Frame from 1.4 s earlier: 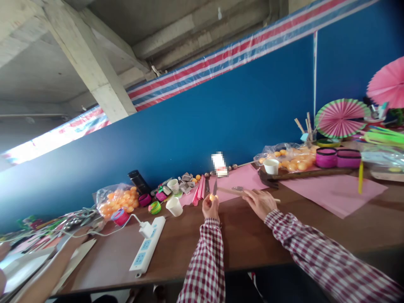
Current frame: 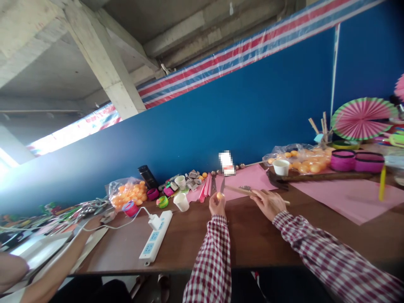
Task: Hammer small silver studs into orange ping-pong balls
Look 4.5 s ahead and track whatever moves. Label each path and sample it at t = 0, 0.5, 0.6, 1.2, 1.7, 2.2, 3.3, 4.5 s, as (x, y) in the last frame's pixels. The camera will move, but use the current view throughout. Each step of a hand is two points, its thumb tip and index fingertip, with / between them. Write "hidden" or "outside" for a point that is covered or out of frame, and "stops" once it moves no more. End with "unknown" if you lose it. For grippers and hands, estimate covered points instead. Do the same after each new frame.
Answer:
small hammer with light wooden handle: (251, 194) (251, 194) (251, 195) (250, 194) (250, 194) (250, 195) (268, 189) (275, 191)
right hand: (254, 196)/(253, 190) (254, 196)/(252, 191) (253, 196)/(252, 191) (253, 196)/(252, 192) (253, 197)/(252, 192) (253, 197)/(252, 192) (267, 190)/(270, 186) (260, 198)/(259, 199)

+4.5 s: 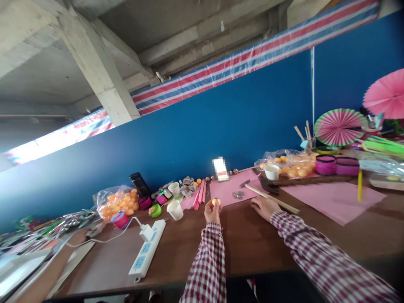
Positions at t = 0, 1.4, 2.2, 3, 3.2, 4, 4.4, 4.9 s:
orange ping-pong ball with silver stud: (215, 202) (224, 192) (228, 195) stops
left hand: (217, 200)/(214, 200) (226, 193)/(224, 192) (226, 195)/(225, 191) (227, 196)/(226, 192) stops
right hand: (253, 204)/(252, 205) (242, 190)/(241, 192) (243, 195)/(242, 195) (234, 192)/(234, 194) stops

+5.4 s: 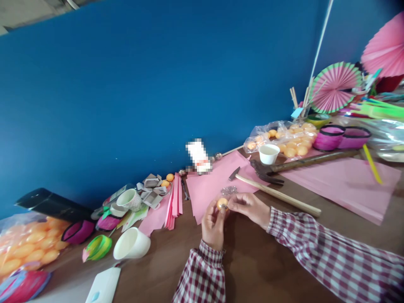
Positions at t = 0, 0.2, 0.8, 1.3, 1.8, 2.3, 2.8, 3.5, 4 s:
right hand: (229, 205)/(229, 208) (229, 206)/(229, 208) (230, 207)/(231, 208) (230, 205)/(230, 206) (230, 205)/(229, 207) (230, 205)/(229, 207) (231, 206)/(230, 206) (231, 203)/(227, 200) (228, 206)/(227, 204)

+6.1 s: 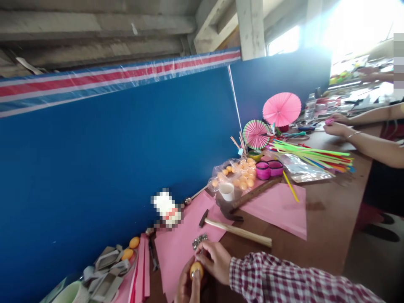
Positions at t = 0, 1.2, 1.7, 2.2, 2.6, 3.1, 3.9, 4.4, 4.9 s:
right hand: (199, 256)/(197, 255) (201, 255)/(198, 256) (202, 254)/(199, 256) (201, 255)/(199, 255) (201, 253)/(200, 255) (199, 256)/(199, 261) stops

